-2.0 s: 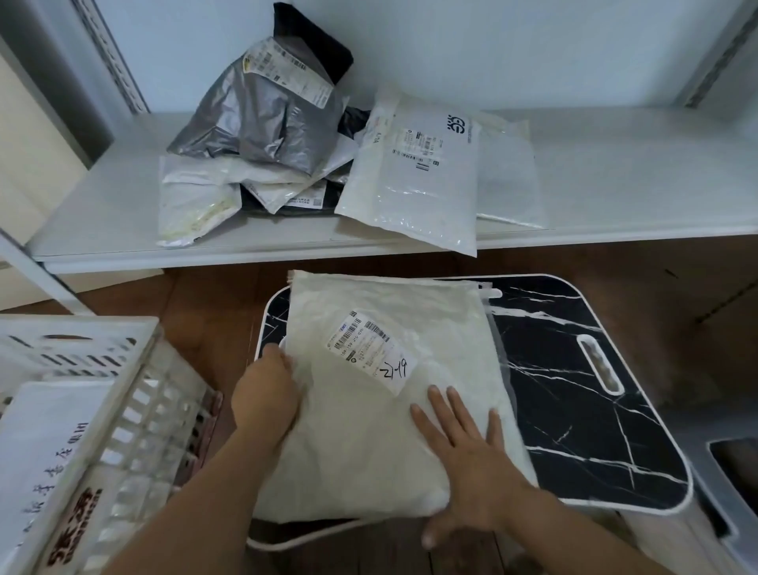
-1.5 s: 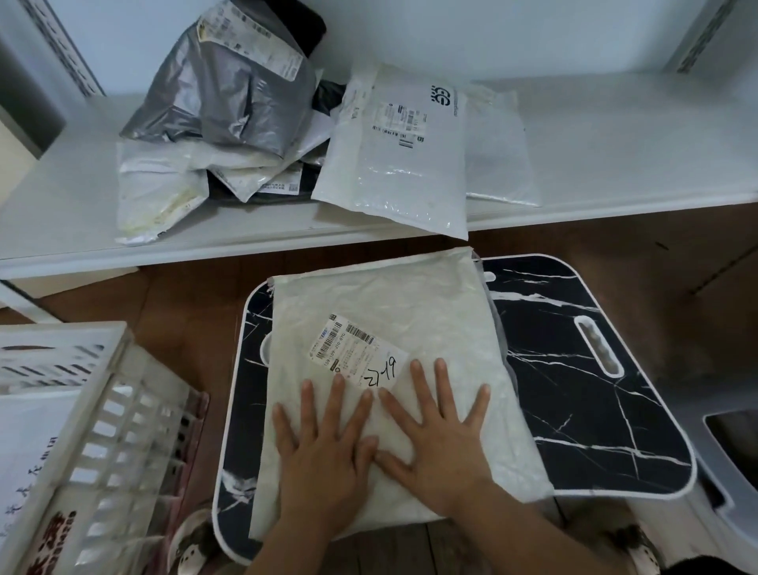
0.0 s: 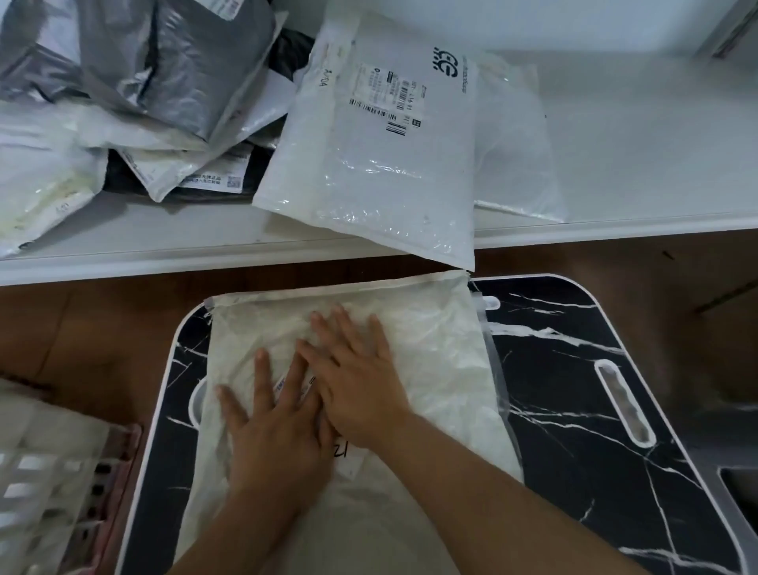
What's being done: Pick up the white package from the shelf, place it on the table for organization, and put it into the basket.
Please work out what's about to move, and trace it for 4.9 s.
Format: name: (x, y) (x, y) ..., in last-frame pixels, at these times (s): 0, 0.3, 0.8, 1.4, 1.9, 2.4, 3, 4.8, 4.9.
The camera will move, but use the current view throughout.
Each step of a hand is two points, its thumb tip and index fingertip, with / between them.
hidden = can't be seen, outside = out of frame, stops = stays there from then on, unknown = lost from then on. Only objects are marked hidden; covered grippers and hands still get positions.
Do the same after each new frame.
white package with handwritten label: (353, 433) (353, 427) (358, 442) (360, 461) (357, 500) (353, 507) (359, 523) hidden outside
left hand: (328, 409)/(322, 370) (331, 405)/(328, 364) (332, 402)/(329, 357) (358, 549)/(328, 479) outside/(328, 500) outside/(312, 512) (230, 571)/(183, 553) unknown
right hand: (317, 377)/(305, 342) (328, 357)/(338, 305) (333, 477)/(358, 402) (381, 546)/(405, 458) outside/(444, 480) outside/(459, 486) (505, 543)/(514, 515) outside outside

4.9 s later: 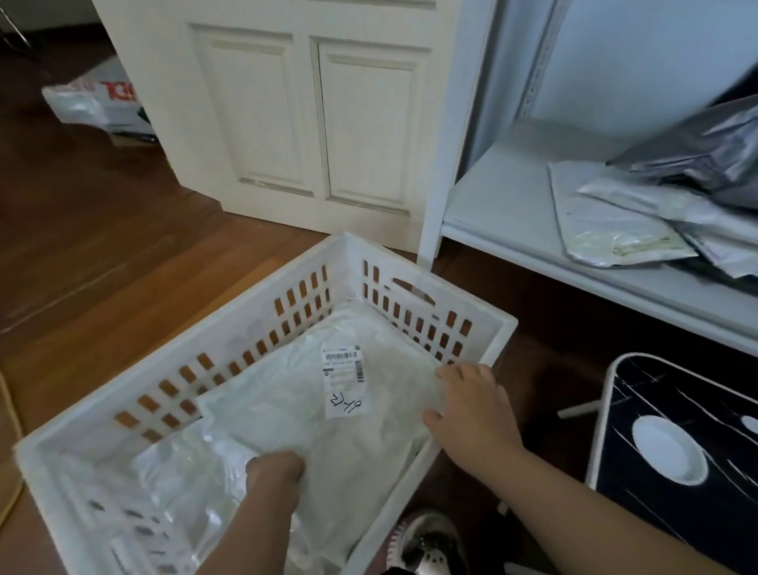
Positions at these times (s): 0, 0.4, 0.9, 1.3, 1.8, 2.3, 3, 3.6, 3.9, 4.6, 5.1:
white package with handwritten label: (329, 417) (445, 376) stops
left hand: (297, 460)/(287, 463) (351, 493)/(347, 451) (611, 336)/(594, 299) outside outside outside/(727, 549) outside outside outside outside/(736, 564) outside/(722, 558)
right hand: (420, 392)/(432, 358) (424, 390)/(434, 359) (744, 404)/(738, 378) outside outside outside outside outside outside outside outside

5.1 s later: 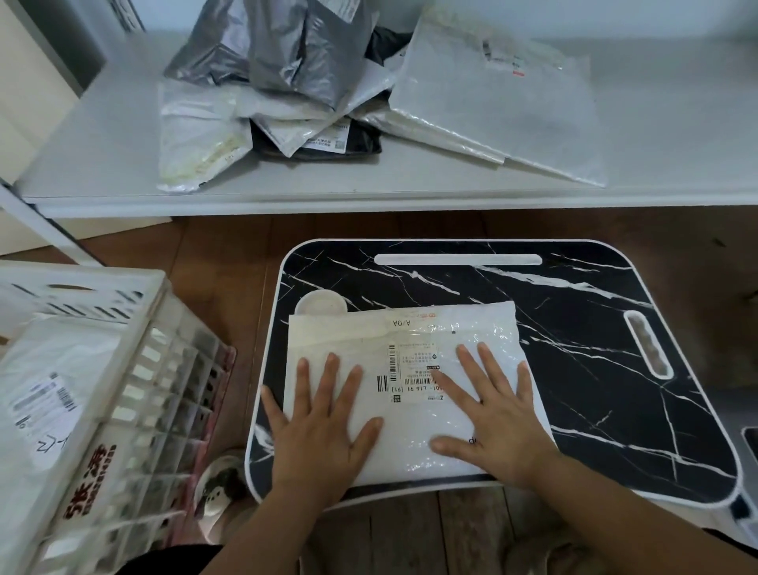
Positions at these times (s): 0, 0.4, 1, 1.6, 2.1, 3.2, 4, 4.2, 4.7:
white dangdang logo package: (409, 394) (408, 393) (421, 333) (401, 388) (399, 392) (403, 405) outside outside (80, 394)
left hand: (375, 416)/(353, 370) (411, 437)/(386, 366) (399, 356)/(404, 329) (394, 375)/(390, 341) (385, 384)/(375, 344) (313, 415)/(261, 399) outside outside (95, 418)/(99, 437)
right hand: (430, 436)/(434, 367) (478, 394)/(517, 395) (503, 306)/(520, 294) (409, 375)/(408, 354) (397, 413)/(416, 366) (455, 455)/(467, 437) (57, 339)/(78, 325) (55, 359)/(102, 323) (45, 424)/(70, 335)

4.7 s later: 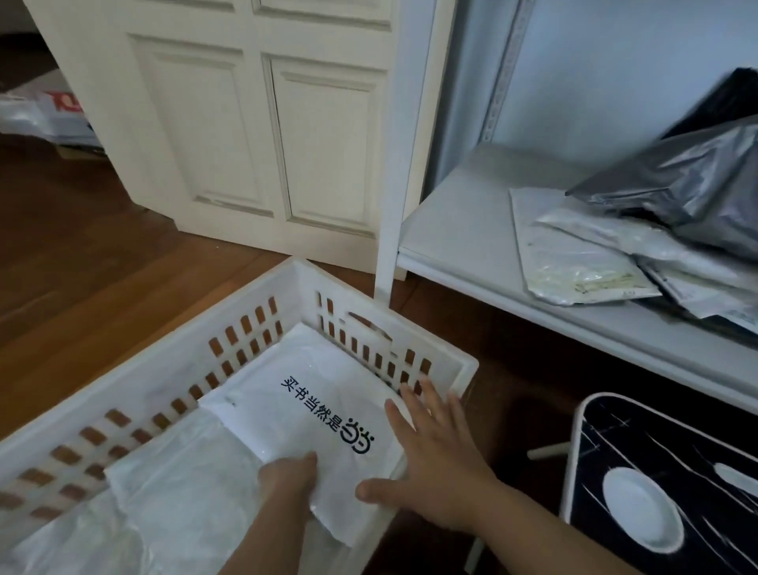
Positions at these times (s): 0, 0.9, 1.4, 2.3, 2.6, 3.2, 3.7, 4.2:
white dangdang logo package: (314, 421) (308, 422) (371, 408) stops
left hand: (315, 455)/(302, 473) (359, 408)/(324, 386) (670, 367)/(615, 339) outside outside outside/(729, 535) outside outside
right hand: (353, 483)/(384, 386) (365, 472)/(376, 393) outside outside outside outside outside outside

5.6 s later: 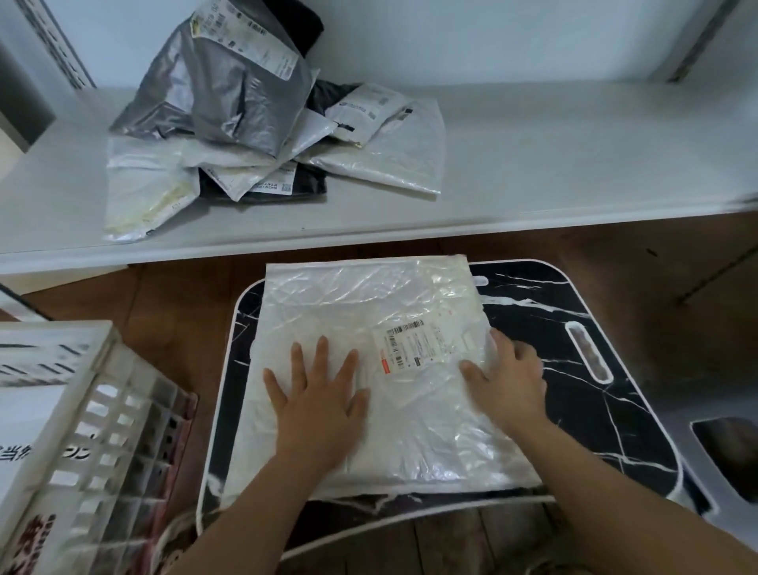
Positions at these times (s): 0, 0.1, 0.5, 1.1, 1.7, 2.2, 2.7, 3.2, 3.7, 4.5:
white bubble mailer with orange-marked label: (377, 377) (375, 373) (374, 366) (376, 367) (392, 356) (397, 355) (398, 354) (399, 358) (396, 398) (53, 531)
left hand: (367, 383)/(352, 342) (371, 396)/(360, 351) (363, 418)/(361, 380) (337, 415)/(315, 365) (383, 370)/(366, 336) (383, 366)/(365, 334) (382, 366)/(364, 336) (384, 365)/(366, 324) (325, 426)/(319, 417) (18, 530)/(83, 390)
right hand: (467, 355)/(494, 326) (433, 361)/(454, 319) (373, 412)/(378, 384) (459, 444)/(477, 396) (383, 347)/(393, 308) (405, 336)/(416, 295) (413, 317)/(422, 285) (439, 385)/(453, 336) (471, 406)/(493, 425) (381, 411)/(394, 401)

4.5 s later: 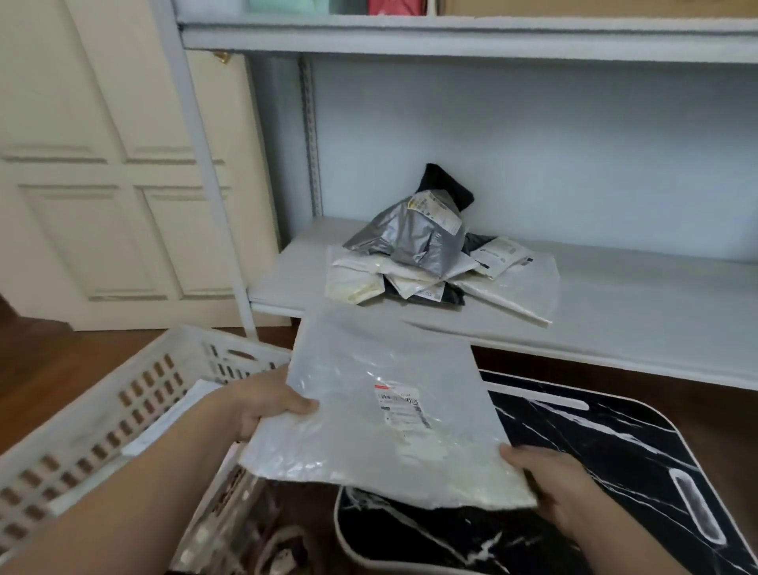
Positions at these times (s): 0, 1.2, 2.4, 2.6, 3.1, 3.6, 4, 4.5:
white bubble mailer with orange-marked label: (385, 409) (140, 510) (197, 418) stops
white bubble mailer with yellow-marked label: (519, 285) (519, 285) (519, 285) (519, 285) (513, 285) (551, 270) (628, 295) (513, 419)
left hand: (333, 422)/(335, 379) (177, 490)/(137, 463) (351, 359)/(340, 339) (412, 368)/(404, 352) (464, 333)/(459, 302) (456, 343)/(461, 311) (510, 318)/(463, 299) (448, 395)/(451, 392)
right hand: (490, 456)/(496, 460) (175, 510)/(196, 489) (434, 415)/(449, 404) (490, 408)/(502, 393) (547, 307)/(544, 309) (593, 259)/(605, 253) (706, 272)/(726, 255) (613, 389)/(640, 396)

